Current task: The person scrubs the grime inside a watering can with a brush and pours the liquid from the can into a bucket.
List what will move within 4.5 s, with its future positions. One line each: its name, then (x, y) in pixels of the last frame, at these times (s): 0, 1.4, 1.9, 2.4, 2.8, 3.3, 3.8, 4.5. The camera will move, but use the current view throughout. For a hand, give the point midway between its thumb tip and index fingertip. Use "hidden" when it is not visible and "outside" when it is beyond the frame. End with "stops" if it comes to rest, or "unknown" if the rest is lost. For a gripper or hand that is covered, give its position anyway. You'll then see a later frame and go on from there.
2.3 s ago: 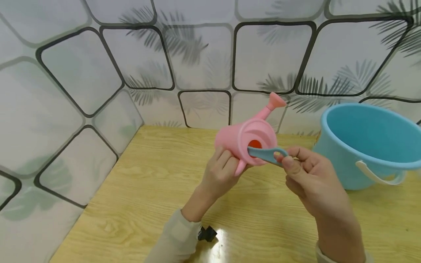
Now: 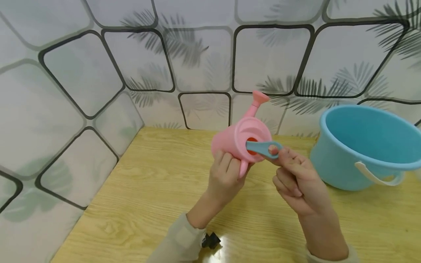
pink watering can: (242, 140) (242, 142) (248, 144) (249, 144) stops
blue-handled brush: (263, 148) (263, 146) (264, 150) (264, 152) (265, 154) (270, 154) stops
right hand: (278, 153) (280, 150) (279, 152) (277, 154) (279, 156) (286, 158) (287, 155) (282, 157)

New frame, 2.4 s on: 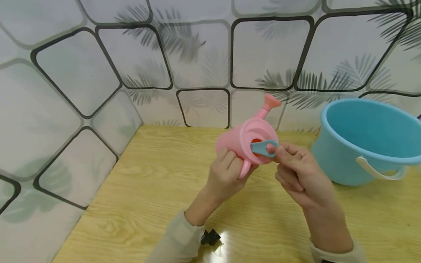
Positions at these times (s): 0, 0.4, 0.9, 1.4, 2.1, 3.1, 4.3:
pink watering can: (248, 141) (250, 142) (251, 142) (250, 141) (250, 143) (255, 146) (258, 149)
blue-handled brush: (264, 148) (265, 150) (270, 151) (272, 149) (271, 151) (273, 157) (276, 161)
left hand: (249, 165) (250, 167) (251, 166) (251, 166) (252, 166) (254, 170) (256, 173)
right hand: (277, 151) (279, 152) (286, 155) (287, 151) (282, 153) (287, 158) (290, 162)

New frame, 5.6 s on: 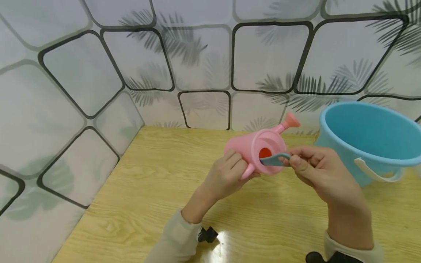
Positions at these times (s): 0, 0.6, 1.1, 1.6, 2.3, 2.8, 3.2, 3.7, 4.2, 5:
blue-handled brush: (274, 160) (279, 162) (278, 164) (272, 162) (271, 157) (276, 154) (275, 151) (275, 153) (271, 156) (270, 155)
right hand: (286, 161) (291, 162) (287, 163) (282, 162) (276, 154) (283, 151) (282, 144) (284, 147) (282, 153) (278, 152)

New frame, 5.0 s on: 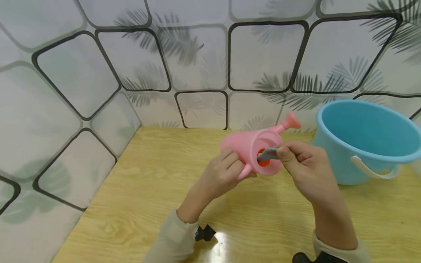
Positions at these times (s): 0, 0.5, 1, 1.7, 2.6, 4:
right hand: (275, 151) (280, 153) (281, 152) (268, 149) (257, 160) (267, 162)

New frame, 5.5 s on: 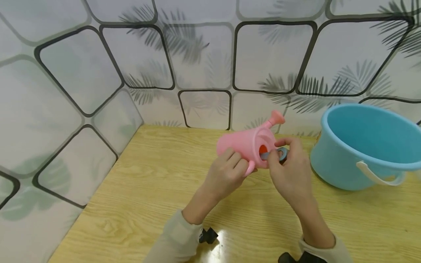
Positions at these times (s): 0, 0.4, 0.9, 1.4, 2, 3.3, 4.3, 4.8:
pink watering can: (247, 145) (252, 149) (250, 147) (249, 147) (247, 146) (250, 147) (254, 149) (254, 152)
left hand: (247, 166) (250, 170) (251, 169) (250, 169) (248, 168) (252, 171) (251, 174) (253, 176)
right hand: (275, 149) (285, 156) (276, 151) (274, 153) (274, 146) (270, 155) (272, 154) (271, 160)

